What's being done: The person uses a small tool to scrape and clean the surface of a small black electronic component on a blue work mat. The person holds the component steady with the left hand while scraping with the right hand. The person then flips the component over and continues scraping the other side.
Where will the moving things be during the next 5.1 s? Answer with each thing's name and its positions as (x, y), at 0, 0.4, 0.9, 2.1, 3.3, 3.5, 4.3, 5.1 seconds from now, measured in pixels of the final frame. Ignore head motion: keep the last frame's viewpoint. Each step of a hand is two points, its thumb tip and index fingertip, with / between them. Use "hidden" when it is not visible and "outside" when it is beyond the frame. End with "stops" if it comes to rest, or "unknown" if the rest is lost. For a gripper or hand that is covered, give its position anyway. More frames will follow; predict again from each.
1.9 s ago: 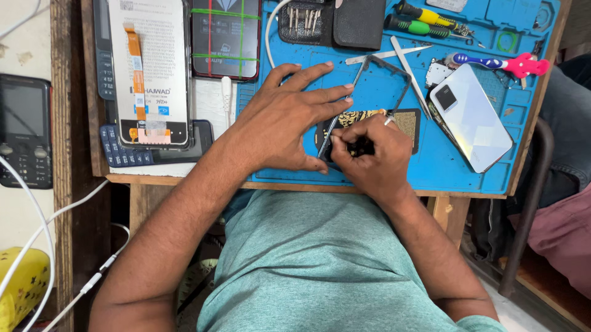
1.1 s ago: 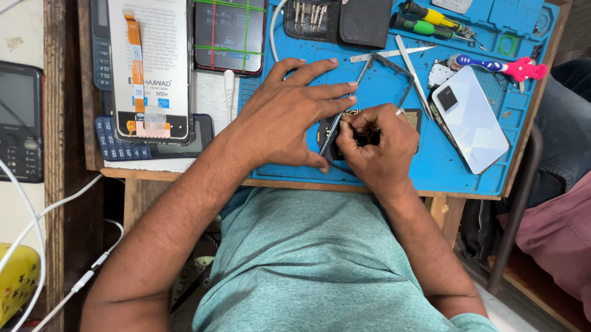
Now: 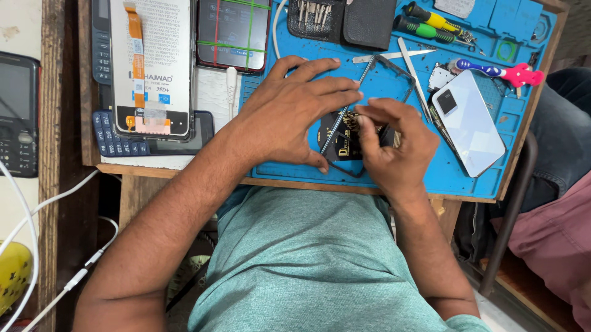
small scraping blade: (356, 112) (344, 116) (340, 122) (340, 130) (355, 121) (342, 130) (345, 120) (334, 138)
right hand: (362, 113)/(376, 100) (349, 120)/(364, 113) (347, 123)/(353, 123) (347, 131)/(352, 134) (359, 122)/(368, 123) (346, 130)/(355, 132) (343, 119)/(355, 117) (339, 138)/(347, 140)

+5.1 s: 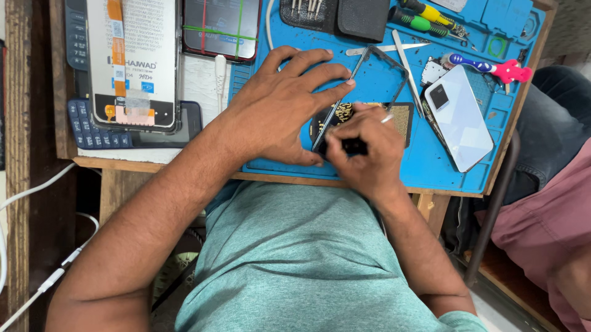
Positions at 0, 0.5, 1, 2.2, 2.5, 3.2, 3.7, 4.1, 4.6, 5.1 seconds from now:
small scraping blade: (326, 132) (322, 137) (321, 149) (324, 143) (325, 139) (323, 143) (325, 138) (325, 138) (321, 148) (323, 138)
right hand: (330, 132)/(338, 134) (326, 134)/(333, 141) (323, 148)/(332, 154) (326, 140)/(334, 147) (328, 137)/(335, 145) (325, 140)/(335, 147) (327, 137)/(336, 143) (327, 136)/(337, 144) (320, 145)/(332, 151) (324, 136)/(335, 144)

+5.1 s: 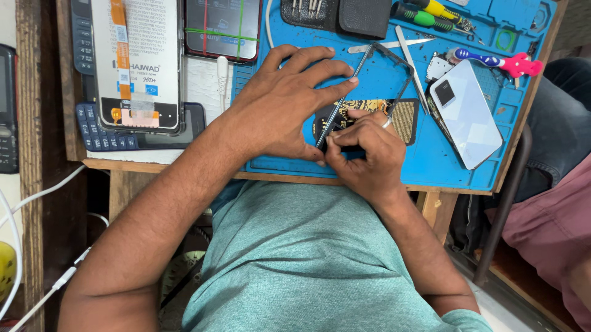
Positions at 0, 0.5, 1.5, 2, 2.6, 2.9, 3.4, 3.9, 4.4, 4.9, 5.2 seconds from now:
small scraping blade: (328, 136) (326, 142) (355, 122) (334, 136) (330, 137) (326, 144) (334, 129) (338, 121) (322, 153) (335, 125) (348, 133)
right hand: (328, 135)/(339, 142) (326, 138)/(337, 146) (358, 122)/(369, 124) (340, 137)/(344, 130) (332, 135)/(341, 135) (329, 142)/(339, 145) (336, 126)/(345, 130) (336, 118)/(345, 118) (323, 151)/(331, 155) (334, 122)/(344, 123) (351, 129)/(359, 134)

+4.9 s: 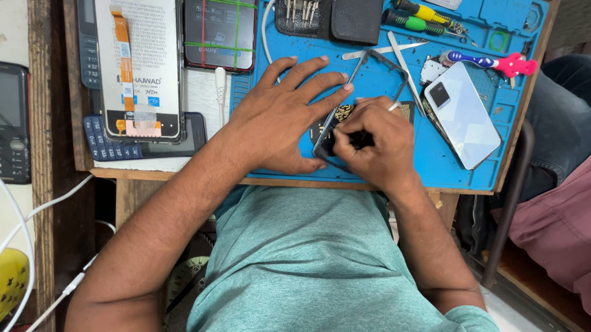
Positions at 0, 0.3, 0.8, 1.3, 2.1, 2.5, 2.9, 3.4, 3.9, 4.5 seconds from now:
black phone frame: (360, 112) (360, 111) (357, 111) (355, 112) (350, 113) (350, 114) (351, 113) (348, 121) (353, 129) (359, 136)
small scraping blade: (333, 129) (347, 136) (392, 162) (389, 153) (319, 135) (326, 121) (360, 138) (386, 143) (397, 145) (375, 137)
left hand: (318, 166)/(346, 87) (315, 169)/(346, 87) (310, 165)/(325, 111) (297, 138)/(302, 123) (314, 166)/(304, 148) (315, 166)/(309, 147) (310, 176)/(318, 140) (278, 143)/(299, 139) (321, 186)/(320, 100) (313, 180)/(304, 96)
right hand: (333, 127)/(343, 127) (349, 132)/(358, 137) (393, 158)/(406, 161) (395, 154)/(414, 137) (323, 139)/(329, 131) (328, 123)/(342, 122) (366, 139)/(376, 139) (391, 143)/(402, 144) (403, 144)/(413, 142) (383, 134)/(391, 128)

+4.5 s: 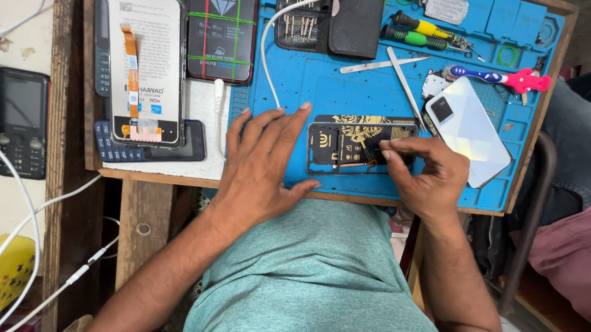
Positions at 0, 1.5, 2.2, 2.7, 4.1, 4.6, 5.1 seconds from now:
small scraping blade: (380, 149) (329, 147) (330, 145) (329, 158) (327, 151) (327, 124) (324, 135)
left hand: (314, 190)/(305, 107) (330, 177)/(319, 86) (335, 178)/(323, 90) (328, 176)/(325, 91) (328, 174)/(321, 91) (332, 182)/(320, 89) (333, 182)/(316, 82)
right hand: (388, 147)/(396, 141) (334, 142)/(340, 145) (334, 143)/(339, 145) (334, 157)/(338, 159) (331, 150)/(338, 153) (333, 126)/(335, 123) (329, 134)/(332, 135)

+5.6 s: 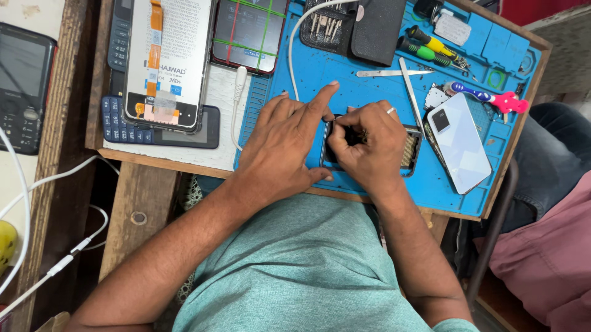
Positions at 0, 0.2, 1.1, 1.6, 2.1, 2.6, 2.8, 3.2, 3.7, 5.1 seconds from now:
small scraping blade: (333, 122) (330, 131) (334, 125) (327, 131) (341, 127) (331, 130) (329, 140) (335, 125) stops
left hand: (329, 179)/(330, 84) (331, 179)/(329, 81) (331, 182)/(327, 81) (330, 181)/(328, 77) (331, 183)/(325, 72) (333, 182)/(327, 77) (333, 180)/(329, 77) (333, 181)/(328, 78) (333, 182)/(328, 77) (328, 175)/(324, 143)
right hand: (341, 121)/(344, 121) (335, 133)/(340, 131) (339, 125)/(346, 129) (335, 133)/(335, 136) (345, 126)/(351, 126) (339, 130)/(343, 130) (335, 141)/(342, 141) (337, 129)/(347, 128) (341, 129)/(346, 125) (340, 127)/(342, 125)

